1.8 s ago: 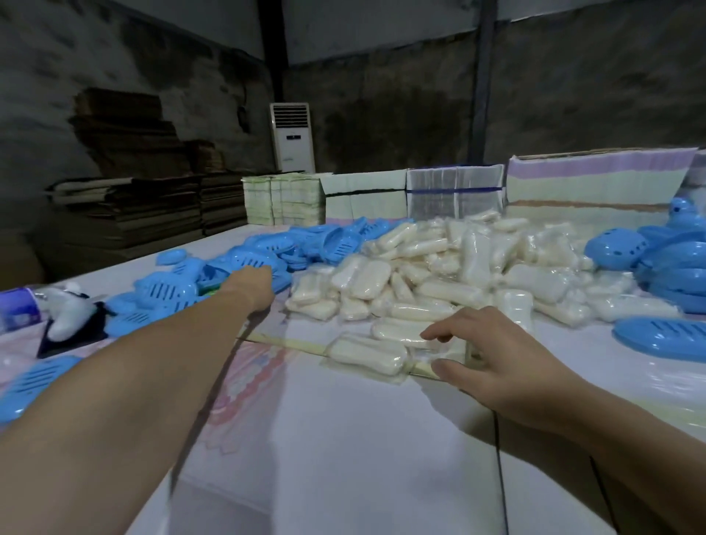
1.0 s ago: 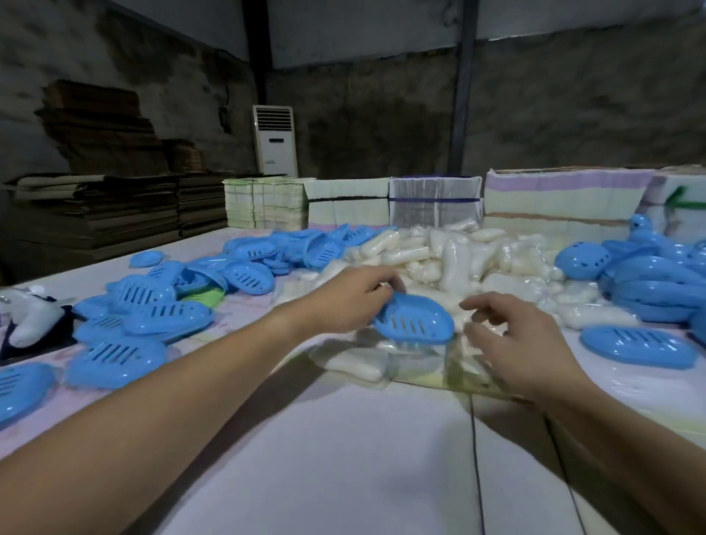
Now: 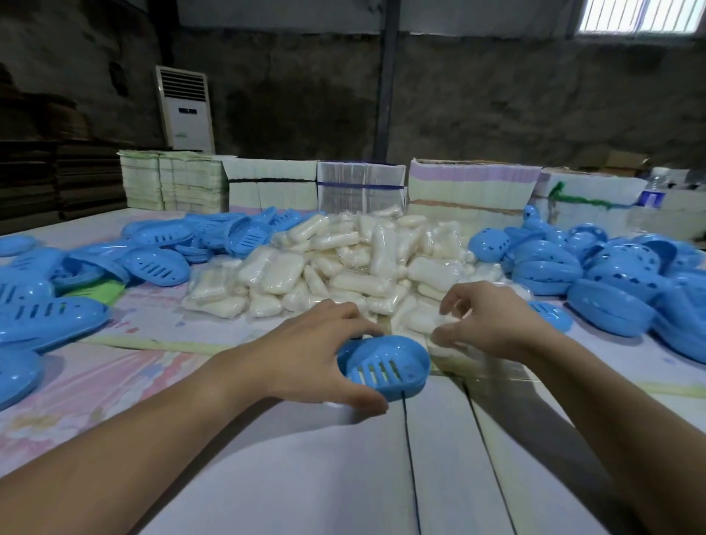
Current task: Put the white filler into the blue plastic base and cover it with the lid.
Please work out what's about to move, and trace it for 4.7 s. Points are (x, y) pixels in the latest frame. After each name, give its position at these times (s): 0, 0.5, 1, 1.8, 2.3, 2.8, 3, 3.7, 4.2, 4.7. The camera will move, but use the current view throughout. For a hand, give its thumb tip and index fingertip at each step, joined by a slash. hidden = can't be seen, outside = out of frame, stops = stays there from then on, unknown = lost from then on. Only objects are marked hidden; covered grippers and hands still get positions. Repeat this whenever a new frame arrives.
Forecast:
blue slotted plastic base: (384, 366) (390, 362) (389, 376) (394, 375) (396, 375) (397, 372) (398, 375) (389, 376) hidden hidden
white wrapped filler: (426, 320) (429, 308) (386, 357) (390, 356) (392, 356) (393, 355) (390, 357) (368, 356) hidden hidden
blue perforated plastic lid: (610, 307) (610, 307) (610, 307) (610, 307) (580, 287) hidden (459, 303) (417, 336) (394, 337) (404, 325)
left hand: (388, 407)/(393, 337) (391, 401)/(392, 294) (389, 397)/(391, 311) (393, 399)/(401, 316) (387, 394)/(401, 319) (392, 393)/(393, 300) (392, 392)/(393, 285) (385, 392)/(390, 296) (393, 376)/(386, 290) (387, 364)/(380, 277)
right hand: (434, 332)/(438, 315) (428, 311)/(429, 292) (416, 338)/(401, 315) (517, 286)/(515, 260) (558, 296)/(537, 274) (468, 266)/(453, 243) (433, 287)/(418, 285) (407, 364)/(382, 304) (397, 364)/(375, 296) (394, 365)/(376, 285)

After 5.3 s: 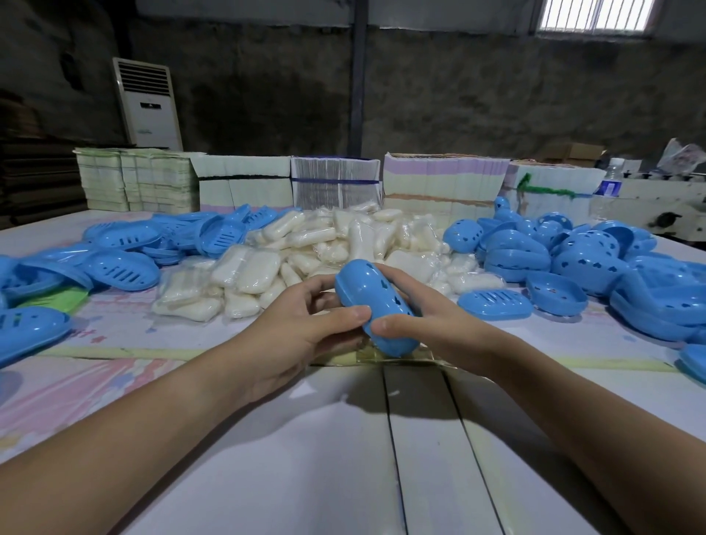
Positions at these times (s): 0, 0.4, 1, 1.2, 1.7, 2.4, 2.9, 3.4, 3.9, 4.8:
blue slotted plastic base: (360, 311) (360, 312) (359, 310) (357, 304) (361, 305) (365, 314) (365, 312) (364, 314) (355, 290) (365, 323)
blue perforated plastic lid: (382, 303) (383, 307) (386, 309) (380, 297) (380, 296) (379, 298) (375, 297) (372, 298) (364, 276) (367, 300)
left hand: (364, 318)/(365, 289) (365, 319)/(365, 286) (364, 316)/(367, 287) (357, 304)/(363, 278) (356, 304)/(362, 278) (361, 304)/(363, 292) (360, 298)/(360, 291) (361, 298)/(359, 292) (343, 274)/(346, 276) (353, 326)/(354, 281)
right hand: (372, 324)/(356, 267) (366, 325)/(351, 267) (371, 324)/(348, 272) (371, 314)/(360, 261) (370, 307)/(359, 258) (371, 303)/(357, 265) (370, 297)/(355, 267) (367, 297)/(354, 268) (357, 323)/(362, 258) (382, 306)/(360, 268)

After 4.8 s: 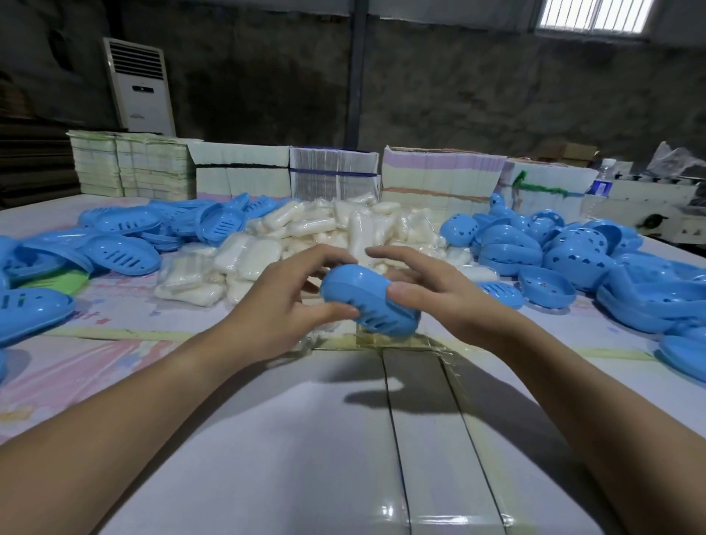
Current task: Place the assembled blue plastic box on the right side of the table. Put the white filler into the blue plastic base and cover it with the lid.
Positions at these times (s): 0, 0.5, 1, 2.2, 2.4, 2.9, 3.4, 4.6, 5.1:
blue slotted plastic base: (367, 309) (525, 292) hidden outside hidden hidden hidden hidden hidden
blue perforated plastic lid: (373, 285) (536, 277) hidden outside hidden hidden hidden hidden hidden
blue slotted plastic base: (121, 255) (121, 255) (121, 255) (121, 255) (121, 255) (121, 255) (140, 258) (338, 250) (359, 355)
right hand: (385, 292)/(363, 257) (520, 292)/(508, 257) unknown

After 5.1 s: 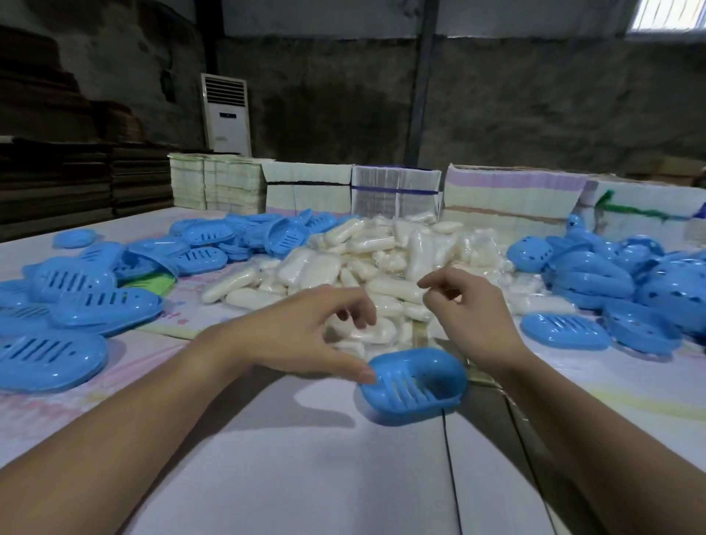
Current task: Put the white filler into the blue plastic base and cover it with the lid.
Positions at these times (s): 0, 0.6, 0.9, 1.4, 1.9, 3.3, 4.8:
blue slotted plastic base: (414, 382) (414, 382) (414, 382) (414, 382) (432, 397) (478, 384) (462, 379)
white wrapped filler: (344, 352) (330, 357) (359, 335) (455, 367) (432, 373) (472, 362) (476, 362)
blue perforated plastic lid: (641, 328) (641, 328) (641, 328) (641, 328) (641, 328) (605, 325) (470, 312)
left hand: (373, 374)/(374, 330) (326, 371)/(331, 343) (347, 350)/(348, 320) (458, 397)/(434, 359) (435, 382)/(435, 342) (466, 389)/(462, 357) (459, 400)/(440, 280)
right hand: (430, 294)/(416, 286) (428, 295)/(414, 290) (433, 294)/(419, 288) (442, 296)/(427, 288) (416, 300)/(406, 315) (599, 326)/(576, 305) (515, 315)/(508, 278)

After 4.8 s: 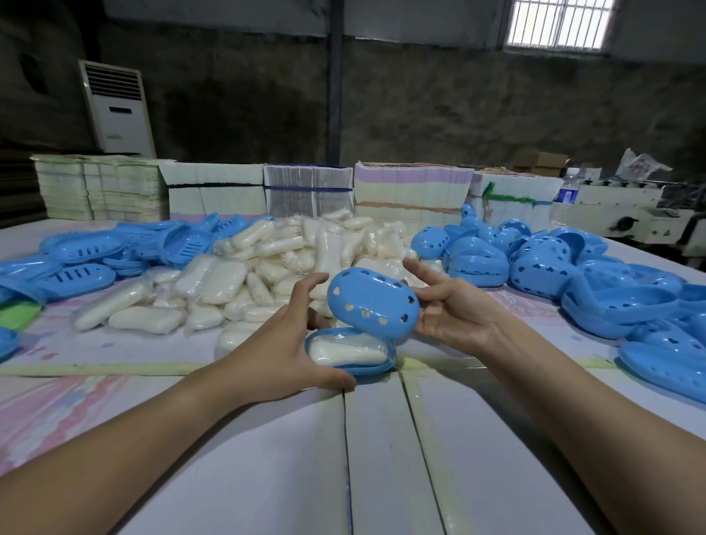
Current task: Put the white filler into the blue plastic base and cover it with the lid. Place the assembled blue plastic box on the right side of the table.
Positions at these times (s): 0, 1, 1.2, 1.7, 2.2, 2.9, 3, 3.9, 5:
blue slotted plastic base: (353, 367) (313, 336) (316, 307) (330, 309) (333, 311) (334, 316) (331, 315) (350, 290) hidden
white wrapped filler: (347, 351) (316, 330) hidden hidden hidden hidden hidden hidden hidden
blue perforated plastic lid: (373, 302) (348, 325) (351, 303) (349, 303) (351, 306) (347, 305) (346, 304) (368, 287) hidden
left hand: (356, 387)/(334, 275) (357, 362)/(335, 293) (348, 336)/(325, 272) (340, 316)/(346, 287) (343, 317)/(349, 286) (341, 313)/(351, 289) (340, 314)/(350, 290) (346, 312)/(334, 277) unknown
right hand: (405, 300)/(397, 267) (351, 369)/(327, 290) (340, 348)/(333, 277) (336, 315)/(337, 266) (339, 307)/(332, 273) (335, 293)/(325, 269) (334, 293)/(324, 269) (351, 321)/(354, 252) unknown

